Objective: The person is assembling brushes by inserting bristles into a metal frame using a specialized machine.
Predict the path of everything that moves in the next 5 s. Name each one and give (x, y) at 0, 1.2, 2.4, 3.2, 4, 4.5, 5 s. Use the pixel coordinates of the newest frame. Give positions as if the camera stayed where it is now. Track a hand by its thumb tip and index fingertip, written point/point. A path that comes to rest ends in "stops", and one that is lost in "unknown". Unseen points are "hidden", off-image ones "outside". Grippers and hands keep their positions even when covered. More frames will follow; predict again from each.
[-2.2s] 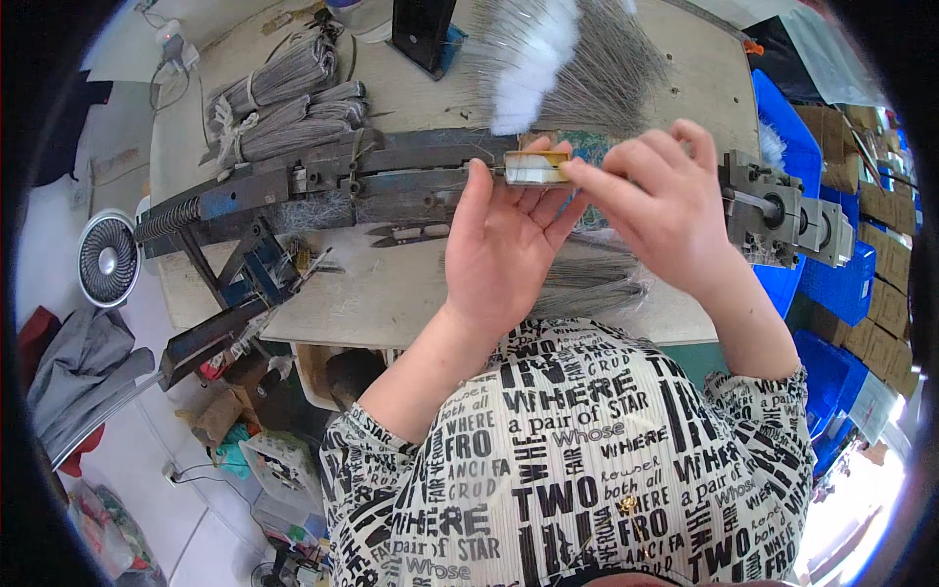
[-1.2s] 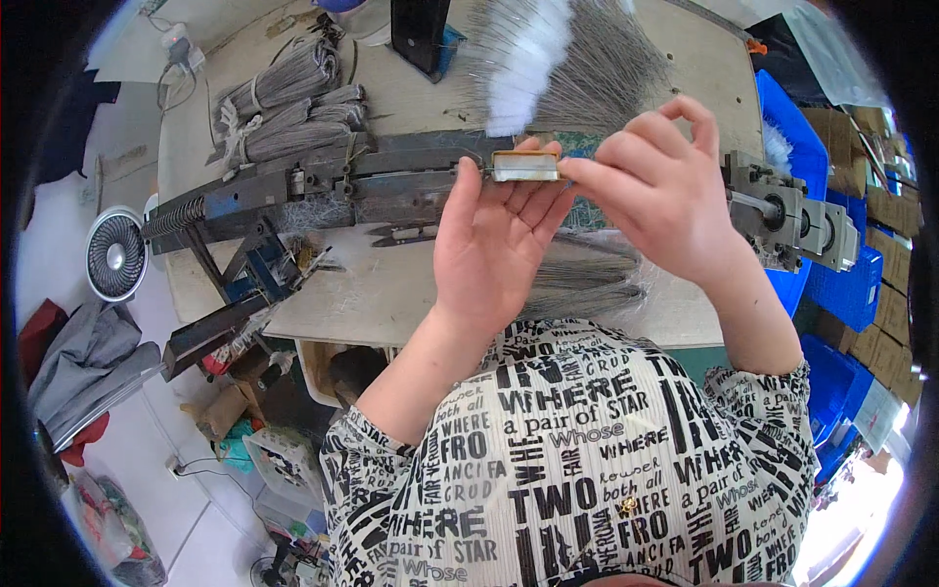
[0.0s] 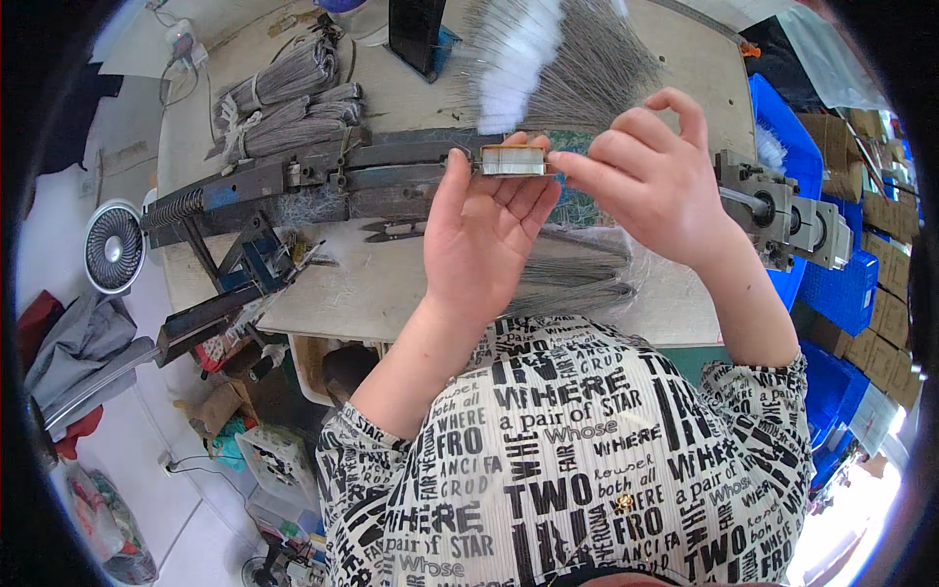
brass bristle holder: (514, 158) (522, 184) stops
flat metal spreading blade: (534, 175) hidden hidden hidden (524, 187) (526, 178) (580, 219)
white-wrapped clamp handle: hidden (439, 219) (487, 214) (502, 225) (502, 225) (463, 218) (451, 220)
white-bristled wire brush: (514, 161) (546, 163) (546, 163) (532, 93) hidden hidden hidden
left hand: (446, 152)/(525, 137) (301, 317)/(315, 297) (383, 275)/(452, 238) (448, 237)/(457, 228) (442, 225)/(437, 213) (505, 218)/(483, 188) (307, 271)/(325, 263)
right hand: (598, 179)/(579, 166) (626, 276)/(637, 272) (515, 226)/(510, 221) (672, 129)/(660, 109) (533, 171)/(513, 158) (531, 172)/(505, 154) (574, 212)/(546, 185)

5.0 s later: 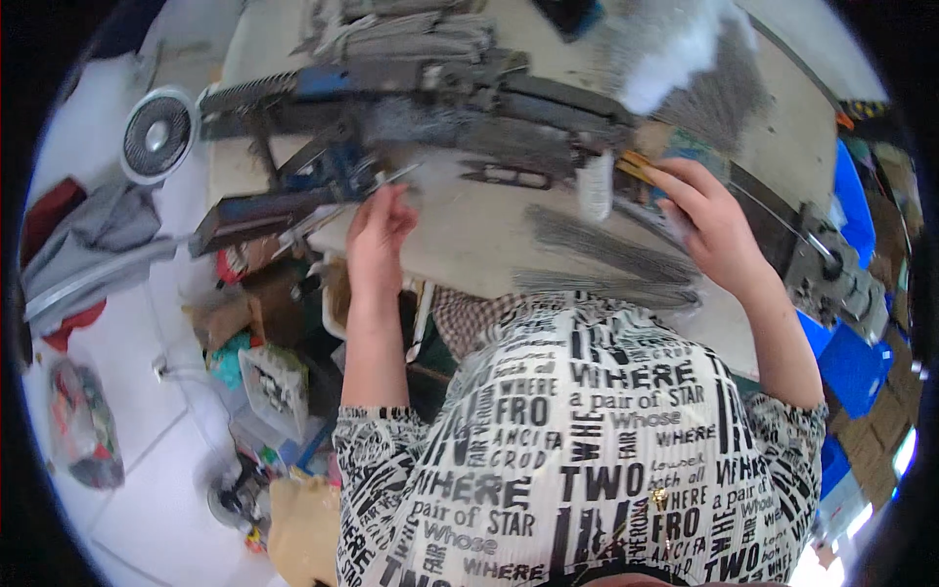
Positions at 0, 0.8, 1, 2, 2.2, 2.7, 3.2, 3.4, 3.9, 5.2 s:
brass bristle holder: (635, 166) (721, 133) (674, 125) (647, 146) (649, 147) (643, 142) (645, 139) (646, 141) (645, 139) (627, 169)
flat metal spreading blade: (675, 217) (782, 144) (713, 141) (663, 183) (685, 172) (662, 159) (662, 158) (658, 155) hidden hidden
white-bristled wire brush: hidden (731, 198) (645, 142) (640, 151) (642, 147) (644, 145) (647, 144) (647, 145) (647, 143) (650, 152)
left hand: (379, 192)/(398, 190) (721, 206)/(720, 214) (648, 159)/(661, 169) (587, 118)/(659, 133) (588, 117)/(662, 130) (588, 115)/(658, 131) (593, 114)/(658, 127) (595, 116)/(659, 129) (593, 112)/(657, 127) (281, 264)/(298, 258)
right hand: (670, 209)/(653, 175) (749, 166)/(737, 131) (704, 149)/(692, 120) (708, 210)/(689, 174) (705, 193)/(691, 163) (712, 188)/(701, 161) (703, 176)/(694, 156) (710, 181)/(702, 164) (711, 180)/(712, 163) (693, 285)/(695, 270)

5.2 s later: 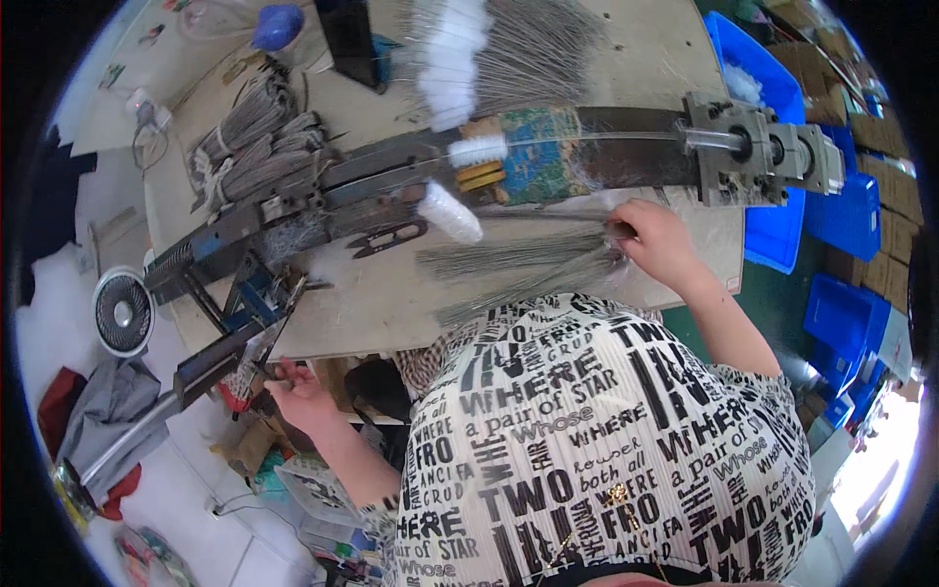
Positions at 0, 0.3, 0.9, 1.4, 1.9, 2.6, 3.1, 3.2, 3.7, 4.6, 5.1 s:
brass bristle holder: (480, 175) (480, 175) (480, 175) (480, 175) (480, 175) (480, 175) (480, 175) (480, 175) (486, 171) (511, 117) (502, 124)
flat metal spreading blade: hidden hidden hidden hidden (755, 52) (474, 168) (491, 175) (494, 176) (506, 182) (560, 103) (539, 103)
white-wrapped clamp handle: (450, 214) (450, 214) (455, 212) (451, 219) (451, 219) (454, 221) (416, 219) stops
white-bristled wire brush: (478, 150) (478, 150) (478, 150) (484, 98) hidden hidden hidden hidden hidden hidden hidden
white-bristled wire brush: hidden hidden hidden (349, 180) hidden hidden hidden hidden (474, 144) (501, 144) (528, 136)
black-gripped cutter lever: (261, 380) (263, 399) hidden hidden hidden hidden hidden hidden hidden hidden hidden
left hand: (262, 389)/(274, 377) (268, 392)/(282, 382) (341, 296)/(407, 252) (365, 256)/(402, 225) (540, 171)/(527, 167) (470, 218)/(457, 198) (456, 218)/(441, 201) (396, 248)/(402, 239) (295, 305)/(309, 298) (496, 157)/(520, 157) (554, 148)/(571, 159)
right hand: (622, 237)/(617, 222) (656, 205)/(659, 197) (470, 216)/(472, 223) (648, 164)/(637, 151) (697, 24)/outside (480, 165)/(452, 157) (498, 167)/(450, 153) (523, 192)/(475, 176) (518, 180)/(487, 145) (548, 116)/(520, 94) (540, 115)/(511, 95)

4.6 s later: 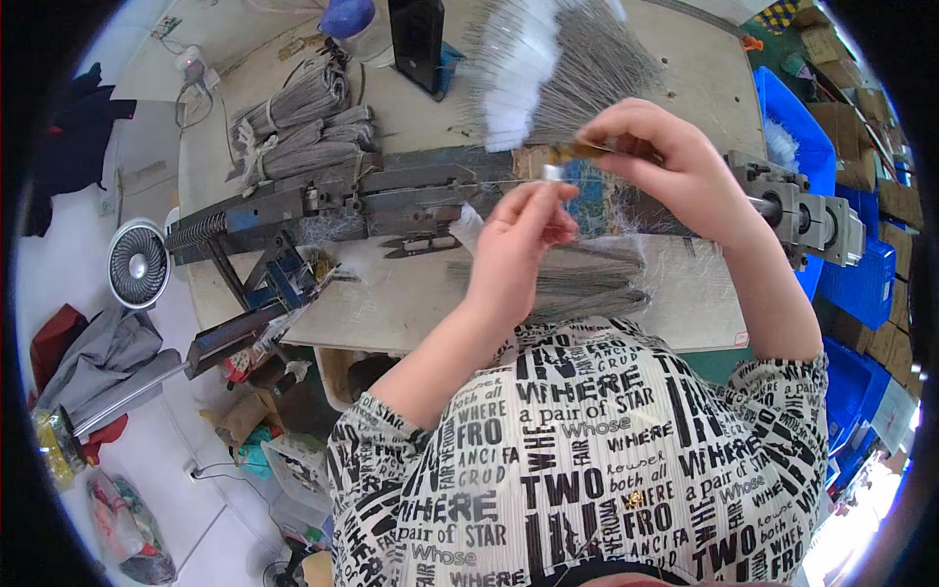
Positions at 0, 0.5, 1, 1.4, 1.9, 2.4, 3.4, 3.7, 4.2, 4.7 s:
brass bristle holder: (577, 151) (567, 158) (539, 177) (519, 174) (520, 173) (517, 176) (521, 198) stops
flat metal spreading blade: (624, 147) (607, 144) (570, 153) (535, 194) (540, 185) (539, 183) (590, 248) hidden hidden hidden
white-bristled wire brush: (553, 172) (581, 169) (527, 179) (516, 179) (520, 176) (517, 180) (528, 183) stops
left hand: (552, 185)/(573, 188) (607, 187)/(619, 199) (498, 173)/(550, 174) (457, 176)/(536, 156) (454, 174)/(531, 154) (452, 177)/(528, 156) (523, 243)/(541, 220) (328, 337)/(341, 317) (280, 372)/(294, 360) (405, 292)/(412, 272)
right hand: (610, 157)/(587, 131) (605, 156)/(582, 132) (562, 168)/(545, 150) (596, 192)/(573, 171) (593, 185)/(571, 166) (598, 184)/(581, 171) (623, 284)/(609, 258) (641, 290)/(637, 275) (648, 276)/(642, 257) (680, 234)/(670, 235)

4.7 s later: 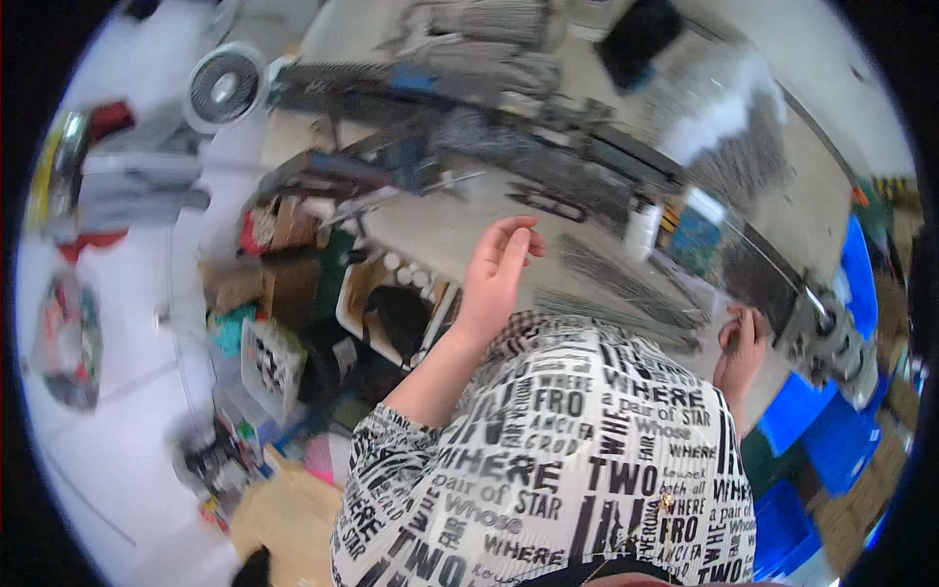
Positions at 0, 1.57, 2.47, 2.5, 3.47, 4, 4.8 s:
brass bristle holder: (669, 219) (669, 219) (669, 219) (669, 219) (669, 219) (669, 219) (748, 246)
flat metal spreading blade: hidden (683, 259) hidden hidden (676, 212) (695, 277) (713, 230)
white-wrapped clamp handle: (641, 232) (649, 234) (672, 269) (672, 269) (630, 221) (625, 211) (625, 211)
white-bristled wire brush: hidden hidden (690, 225) (678, 226) hidden hidden (682, 263)
left hand: (517, 235)/(527, 221) (591, 238)/(615, 226) (708, 220)/(700, 212) (697, 222)/(690, 215) (659, 234)/(651, 211) (461, 196)/(472, 198) (688, 266)/(684, 272)
right hand: (745, 309)/(736, 306) (682, 260)/(677, 246) (819, 252)/(820, 214) (779, 260)/(780, 220) (677, 210)/(668, 185) (692, 269)/(680, 246) (763, 259)/(765, 229)

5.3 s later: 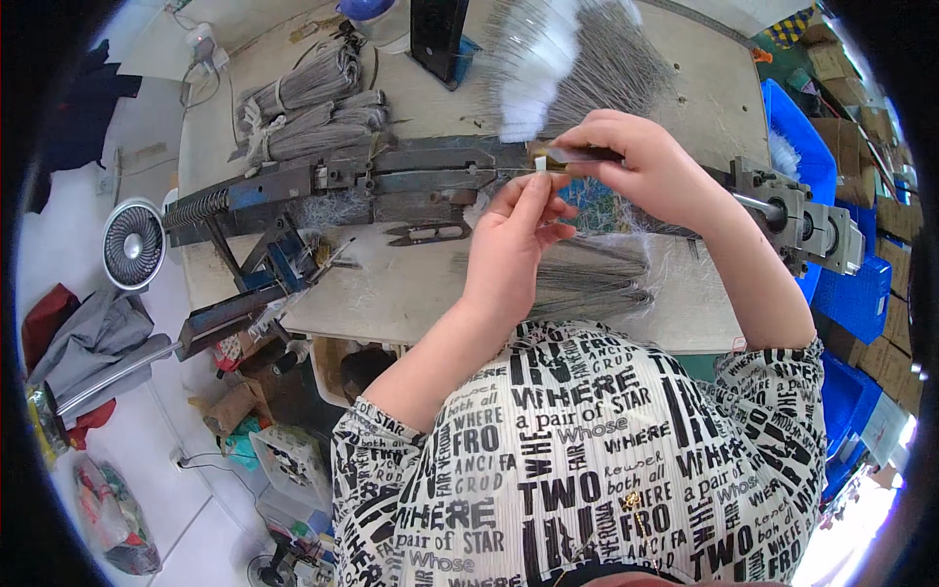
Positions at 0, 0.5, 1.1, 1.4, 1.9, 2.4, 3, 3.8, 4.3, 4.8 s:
brass bristle holder: (550, 157) (534, 169) (536, 165) (535, 165) (530, 165) (538, 165) (545, 188) stops
flat metal spreading blade: (590, 153) (557, 146) (567, 172) (551, 177) (585, 197) (617, 216) (639, 263) (707, 341) hidden hidden
white-bristled wire brush: (540, 164) (526, 171) (530, 168) (531, 169) (526, 170) (547, 170) (569, 169) (569, 169) (569, 169) (541, 102)
left hand: (533, 177)/(558, 183) (474, 164)/(552, 156) (471, 166)/(545, 150) (474, 165)/(545, 149) (468, 161)/(541, 148) (467, 155)/(543, 154) (301, 334)/(313, 319) (520, 290)/(512, 248) (423, 255)/(468, 240) (459, 234)/(474, 228)
right hand: (588, 161)/(568, 139) (593, 166)/(574, 143) (620, 184)/(601, 162) (613, 193)/(593, 175) (607, 179)/(589, 157) (628, 198)/(622, 177) (646, 273)/(647, 262) (722, 313)/(709, 304) (577, 231)/(565, 211) (678, 123)/(668, 102)

